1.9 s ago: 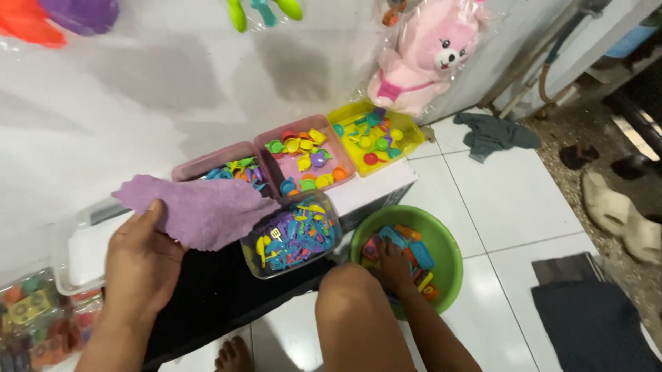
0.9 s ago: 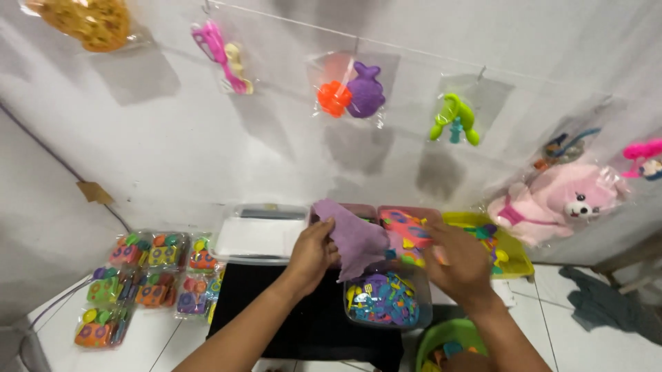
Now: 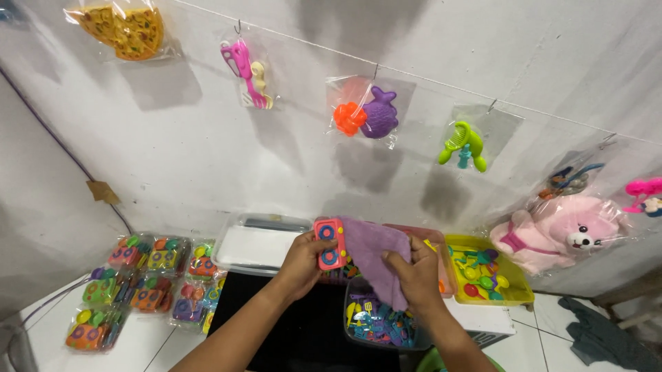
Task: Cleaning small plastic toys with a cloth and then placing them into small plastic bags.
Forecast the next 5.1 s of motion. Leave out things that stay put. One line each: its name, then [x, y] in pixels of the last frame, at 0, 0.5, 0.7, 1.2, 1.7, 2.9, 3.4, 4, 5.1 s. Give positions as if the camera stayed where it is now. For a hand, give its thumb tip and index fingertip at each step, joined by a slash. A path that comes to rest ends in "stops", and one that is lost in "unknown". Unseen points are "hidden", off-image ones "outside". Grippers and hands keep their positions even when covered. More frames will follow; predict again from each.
purple and white cloth: [376, 256] [346, 228] [334, 239] [340, 226] [342, 226] [334, 242] [322, 250] [332, 261] [356, 286]
pink toy stove: [330, 244] [334, 249] [334, 255] [333, 269] [337, 263] [319, 247] [314, 271] hidden hidden
left hand: [331, 242]/[338, 240] [323, 228]/[347, 224] [311, 223]/[337, 225] [315, 224]/[347, 227] [320, 221]/[337, 216] [309, 228]/[332, 232] [302, 237]/[322, 236] [317, 250]/[339, 247] [341, 249]/[362, 251]
right hand: [388, 259]/[389, 241] [350, 275]/[344, 247] [341, 288]/[331, 258] [343, 274]/[330, 236] [358, 268]/[345, 234] [344, 288]/[330, 266] [342, 295]/[333, 278] [332, 299]/[328, 296] [360, 271]/[363, 264]

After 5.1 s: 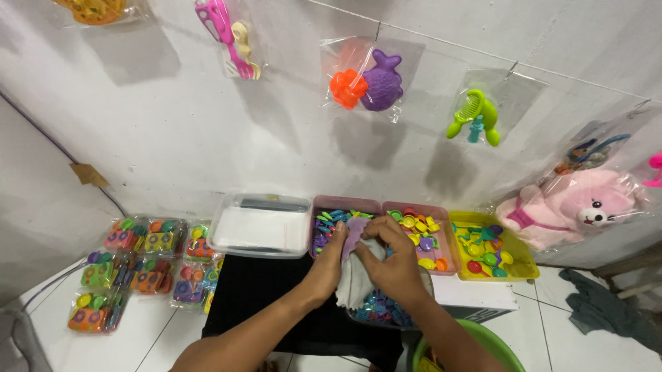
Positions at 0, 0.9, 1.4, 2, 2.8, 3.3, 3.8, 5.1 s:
purple and white cloth: [356, 263] [360, 260] [353, 267] [343, 272] [338, 252] [345, 237] [353, 228] [432, 251]
pink toy stove: hidden [339, 239] [342, 244] [332, 238] [327, 237] [325, 227] [330, 222] hidden
left hand: [339, 225]/[362, 226] [350, 227]/[361, 241] [344, 220]/[355, 227] [325, 210]/[341, 217] [316, 209]/[336, 218] [303, 209]/[327, 210] [311, 215]/[329, 217] [315, 301]/[317, 284]
right hand: [359, 248]/[363, 240] [366, 238]/[368, 238] [355, 241]/[367, 237] [343, 251]/[352, 239] [344, 268]/[341, 265] [347, 257]/[347, 249] [346, 256]/[345, 251] [448, 233]/[439, 218]

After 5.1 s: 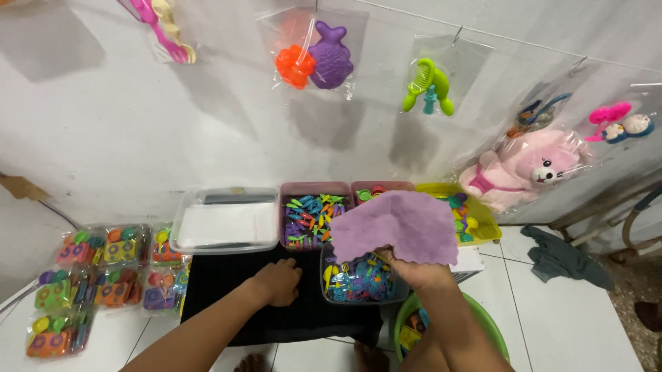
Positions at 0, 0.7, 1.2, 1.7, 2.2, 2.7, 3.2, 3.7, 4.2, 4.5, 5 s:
purple and white cloth: [398, 227] [346, 232] [345, 228] [305, 220] [303, 220] [320, 220] [311, 226] [317, 227] [313, 203] [306, 209] [320, 218]
yellow toy frying pan: [445, 222] [445, 222] [445, 222] [418, 215] [382, 206] [335, 194] [318, 216] [321, 215] [325, 214] [312, 225] [317, 229]
left hand: [293, 292]/[293, 275] [285, 203]/[349, 207] [311, 225]/[321, 221] [281, 214]/[292, 209] [285, 212]/[296, 208] [269, 192]/[322, 197] [310, 228]/[308, 203] [306, 225]/[310, 216] [300, 216]/[303, 196] [296, 225]/[305, 201] [301, 221]/[296, 196]
right hand: [411, 208]/[402, 195] [381, 217]/[366, 214] [389, 200]/[382, 194] [433, 220]/[432, 206] [455, 205]/[456, 202] [359, 200]/[354, 196] [334, 221]/[329, 213] [341, 217]/[334, 212] [319, 231]/[320, 227] [330, 226]/[338, 215] [349, 206]/[353, 222]

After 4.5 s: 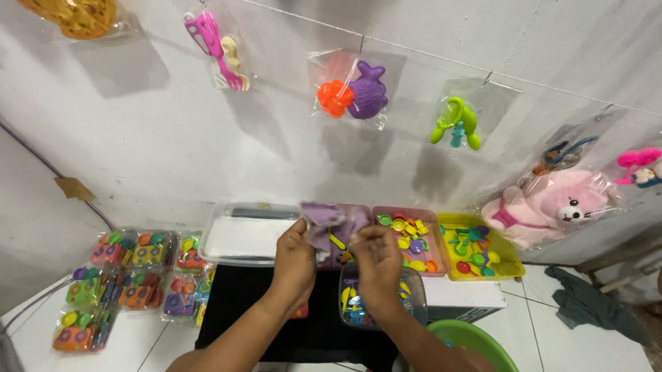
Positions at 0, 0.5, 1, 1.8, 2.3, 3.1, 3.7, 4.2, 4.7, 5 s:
purple and white cloth: [331, 225] [344, 234] [345, 237] [348, 239] [346, 241] [349, 242] [353, 233] [351, 248] [337, 241] [351, 238]
yellow toy frying pan: [336, 241] [340, 245] hidden hidden [345, 243] [347, 229] [348, 219] [350, 218] [352, 218] hidden
left hand: [321, 239]/[331, 217] [327, 236]/[322, 212] [334, 239]/[334, 223] [338, 241]/[337, 231] [329, 239]/[336, 222] [328, 247]/[340, 242] [327, 235]/[335, 241] [337, 249]/[347, 250] [331, 245]/[338, 246] [340, 243]/[354, 246]
right hand: [353, 243]/[361, 233] [373, 225]/[376, 240] [352, 254]/[347, 236] [353, 254]/[348, 247] [352, 243]/[356, 242] [358, 241]/[363, 240] [385, 223]/[379, 232] [356, 240]/[358, 241] [346, 247]/[351, 234] [359, 242]/[359, 239]

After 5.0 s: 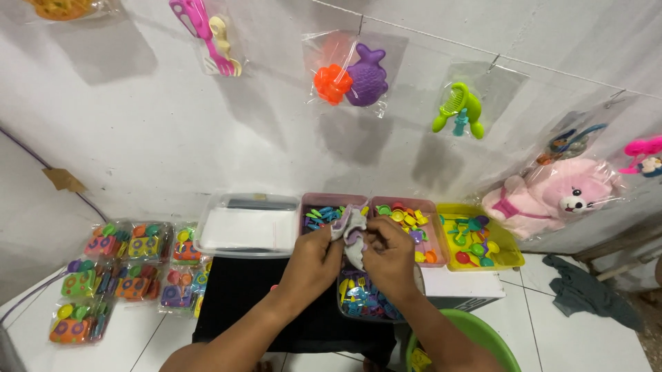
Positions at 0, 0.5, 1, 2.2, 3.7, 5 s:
purple and white cloth: [351, 231] [352, 234] [346, 226] [333, 235] [344, 232] [285, 215]
yellow toy frying pan: hidden hidden hidden [340, 229] [338, 211] [303, 279]
left hand: [339, 236]/[354, 240] [342, 231]/[357, 237] [344, 226]/[348, 230] [345, 236]/[340, 221] [343, 245]/[335, 212] [285, 209]/[296, 205]
right hand: [359, 235]/[359, 232] [357, 246]/[365, 236] [363, 236]/[363, 239] [342, 248]/[342, 236] [358, 238]/[357, 239] [410, 225]/[407, 225]

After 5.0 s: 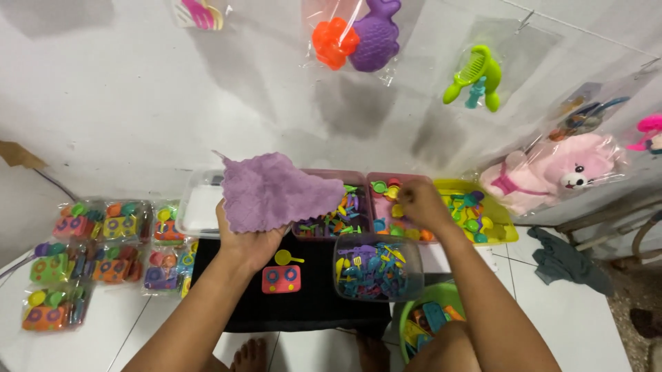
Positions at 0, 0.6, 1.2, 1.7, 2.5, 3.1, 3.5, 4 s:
purple and white cloth: [271, 192] [309, 200] [316, 201] [335, 208] [324, 197] [329, 208] [320, 198] [326, 194]
small blue toy pot: [380, 224] [376, 228] [373, 184] [338, 200] [332, 189] [335, 205] [326, 193] [306, 179]
left hand: [271, 185]/[283, 180] [316, 192]/[320, 182] [328, 198]/[326, 178] [331, 212]/[340, 198] [330, 198]/[330, 185] [327, 226]/[334, 206] [326, 205]/[323, 186] [308, 193]/[323, 189]
right hand: [403, 199]/[399, 200] [383, 222]/[382, 223] [389, 191]/[389, 189] [351, 220]/[351, 220] [346, 212]/[342, 211] [347, 219]/[349, 220] [343, 210]/[340, 210] [351, 190]/[345, 202]

